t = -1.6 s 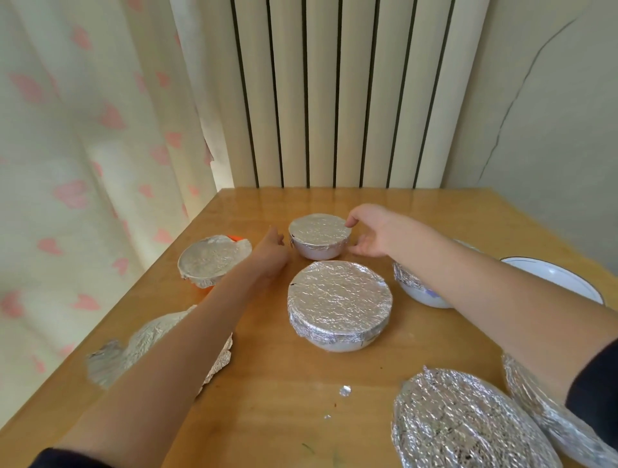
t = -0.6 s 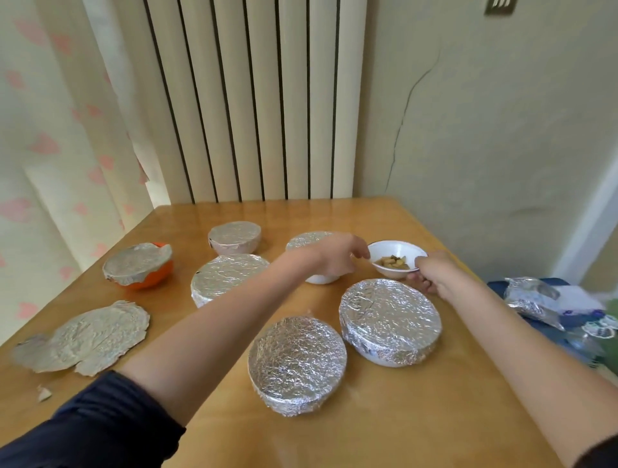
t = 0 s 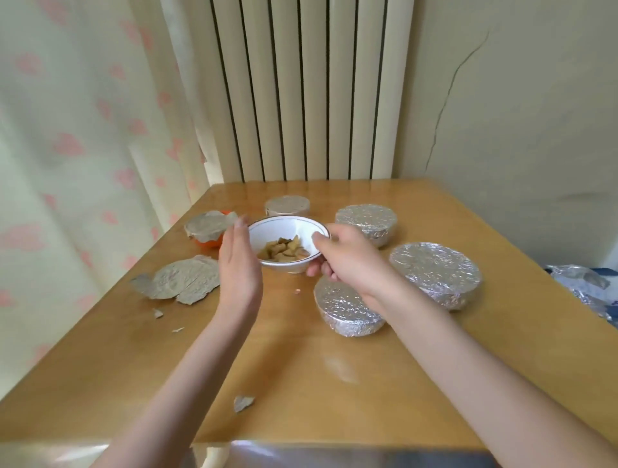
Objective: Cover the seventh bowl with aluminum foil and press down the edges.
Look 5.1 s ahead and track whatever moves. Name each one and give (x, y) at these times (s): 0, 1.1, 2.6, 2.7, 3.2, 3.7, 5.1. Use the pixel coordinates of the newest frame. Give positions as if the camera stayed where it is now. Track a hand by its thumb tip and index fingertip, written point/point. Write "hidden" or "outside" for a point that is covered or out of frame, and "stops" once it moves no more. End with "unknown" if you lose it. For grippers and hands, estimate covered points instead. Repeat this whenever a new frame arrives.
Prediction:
white blue-rimmed bowl of food: (286, 243) (238, 317) stops
torn aluminum foil sheet: (182, 280) (182, 275) (243, 326) (243, 325) (245, 319) (243, 317) (238, 315)
left hand: (241, 217)/(251, 206) (193, 281)/(190, 285) (204, 322)/(205, 303) (215, 321)/(206, 299) (243, 338)/(202, 290) (236, 343)/(194, 282) (208, 323)/(210, 287)
right hand: (320, 232)/(306, 237) (265, 299)/(273, 265) (270, 289)/(262, 284) (272, 288)/(265, 284) (279, 284)/(271, 281) (280, 271)/(274, 266) (238, 320)/(250, 299)

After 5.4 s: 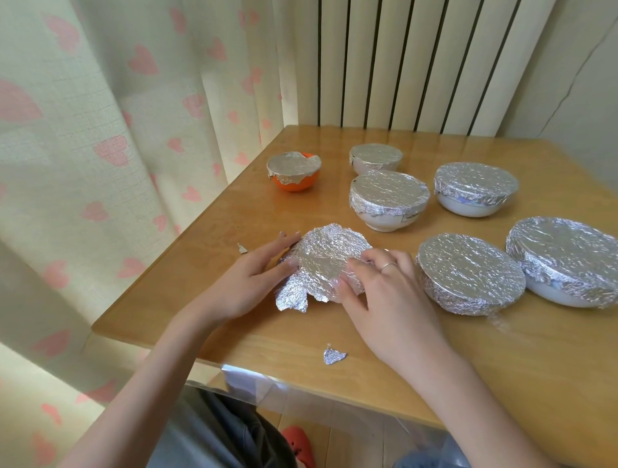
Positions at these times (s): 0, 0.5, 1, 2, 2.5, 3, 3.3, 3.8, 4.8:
left hand: (297, 261)/(305, 231) (302, 258)/(305, 233) (311, 239)/(306, 213) (347, 304)/(316, 223) (300, 215)/(304, 204) (308, 224)/(321, 229) (308, 220)/(321, 229) (305, 211)/(325, 217) (299, 207)/(313, 211)
right hand: (335, 276)/(345, 261) (338, 284)/(352, 276) (378, 202)/(360, 178) (352, 243)/(342, 222) (344, 213)/(333, 209) (337, 223)/(349, 244) (344, 215)/(343, 244) (373, 230)/(355, 241) (377, 242)/(361, 236)

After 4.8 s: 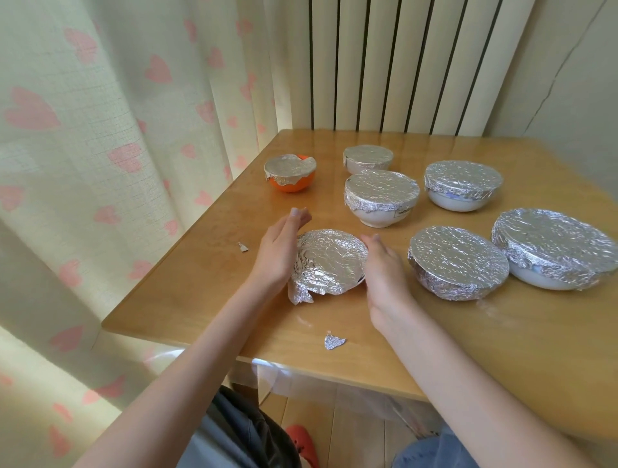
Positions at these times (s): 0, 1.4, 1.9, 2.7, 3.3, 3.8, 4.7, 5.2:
white blue-rimmed bowl of food: (329, 265) (323, 269) (322, 270) (327, 274) (319, 276) (324, 278) (323, 276) (327, 273)
torn aluminum foil sheet: (328, 262) (323, 267) (322, 267) (328, 270) (318, 270) (323, 272) (324, 271) (330, 267)
left hand: (296, 205)/(310, 209) (296, 212)/(312, 223) (280, 212)/(295, 235) (295, 221)/(308, 247) (293, 211)/(321, 231) (293, 217)/(316, 239) (303, 220)/(310, 244) (358, 297)/(319, 232)
right hand: (372, 236)/(356, 232) (366, 214)/(337, 218) (386, 213)/(365, 211) (347, 208)/(314, 228) (358, 221)/(335, 223) (346, 214)/(319, 226) (343, 220)/(328, 241) (336, 212)/(313, 231)

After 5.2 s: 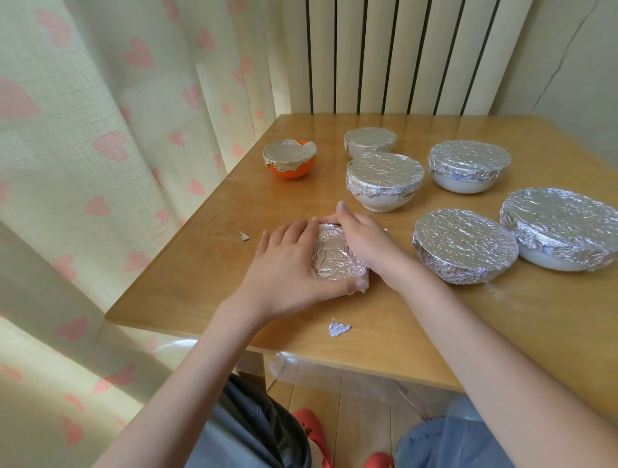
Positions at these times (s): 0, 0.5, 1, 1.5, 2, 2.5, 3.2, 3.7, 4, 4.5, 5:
white blue-rimmed bowl of food: (330, 260) (334, 262) (333, 261) (334, 261) (335, 262) (333, 263) (329, 270) stops
torn aluminum foil sheet: (333, 254) (337, 255) (335, 255) (337, 255) (341, 256) (338, 258) (332, 266) (340, 269) stops
left hand: (363, 283)/(321, 218) (356, 270)/(321, 208) (355, 287)/(332, 215) (355, 291)/(331, 215) (357, 292)/(331, 217) (358, 290)/(347, 229) (357, 247)/(322, 198) (353, 302)/(370, 249) (349, 301)/(370, 252) stops
right hand: (338, 197)/(315, 218) (364, 197)/(342, 213) (359, 226)/(367, 254) (366, 228)/(373, 250) (379, 236)/(390, 256) (366, 239)/(373, 259) (380, 234)/(380, 257) (360, 243)/(354, 274) (359, 251)/(357, 279) (364, 253)/(365, 287) (374, 292)/(362, 256)

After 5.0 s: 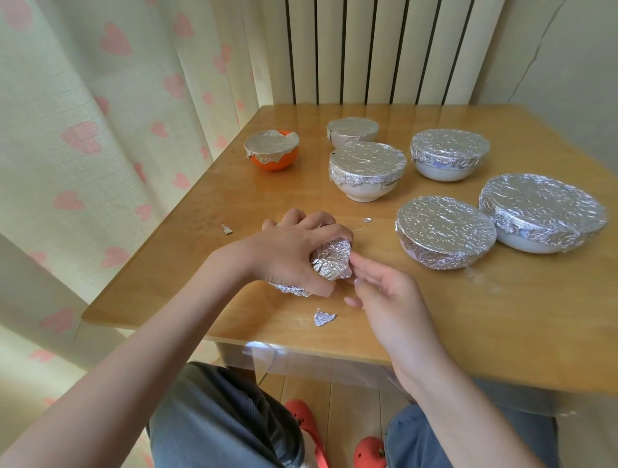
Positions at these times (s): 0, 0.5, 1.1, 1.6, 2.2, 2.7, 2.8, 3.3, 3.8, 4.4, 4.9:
white blue-rimmed bowl of food: (314, 262) (312, 261) (309, 264) (302, 261) (301, 261) (297, 265) (294, 265) (295, 260) (292, 251) (297, 256) (302, 256)
torn aluminum foil sheet: (326, 259) (325, 258) (325, 256) (317, 263) (317, 263) (318, 261) (309, 259) (307, 259) (306, 246) (316, 252) (320, 255)
left hand: (333, 290)/(354, 244) (339, 294)/(354, 241) (356, 286)/(347, 234) (311, 313)/(356, 248) (313, 311)/(354, 248) (340, 312)/(342, 227) (330, 317)/(345, 209) (294, 301)/(343, 240) (305, 286)/(334, 225) (333, 303)/(333, 213) (315, 304)/(350, 230)
right hand: (358, 280)/(346, 244) (355, 279)/(346, 241) (367, 268)/(352, 250) (340, 275)/(339, 254) (350, 280)/(337, 248) (358, 278)/(343, 255) (355, 287)/(344, 253) (313, 308)/(307, 263) (302, 312)/(307, 247) (341, 295)/(334, 262) (323, 319)/(319, 266)

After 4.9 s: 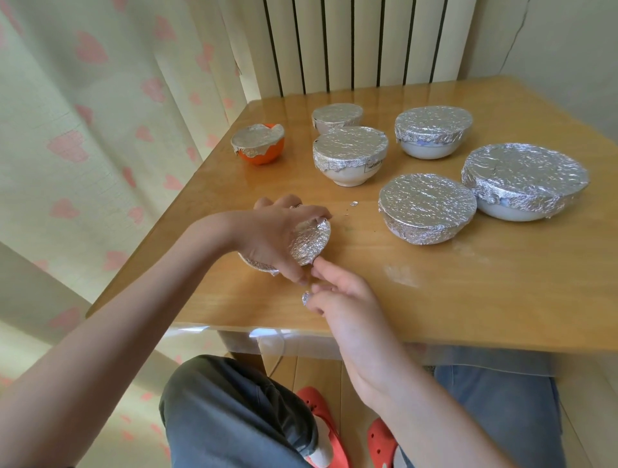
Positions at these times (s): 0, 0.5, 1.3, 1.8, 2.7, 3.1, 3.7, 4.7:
left hand: (303, 287)/(335, 214) (315, 285)/(327, 201) (296, 291)/(331, 225) (296, 293)/(332, 223) (298, 295)/(334, 227) (298, 294)/(333, 226) (299, 295)/(328, 230) (299, 293)/(332, 226)
right hand: (309, 300)/(303, 250) (303, 295)/(303, 252) (295, 265)/(317, 231) (303, 258)/(322, 244) (317, 246)/(323, 254) (315, 246)/(319, 226) (323, 250)/(316, 248) (303, 263)/(318, 257)

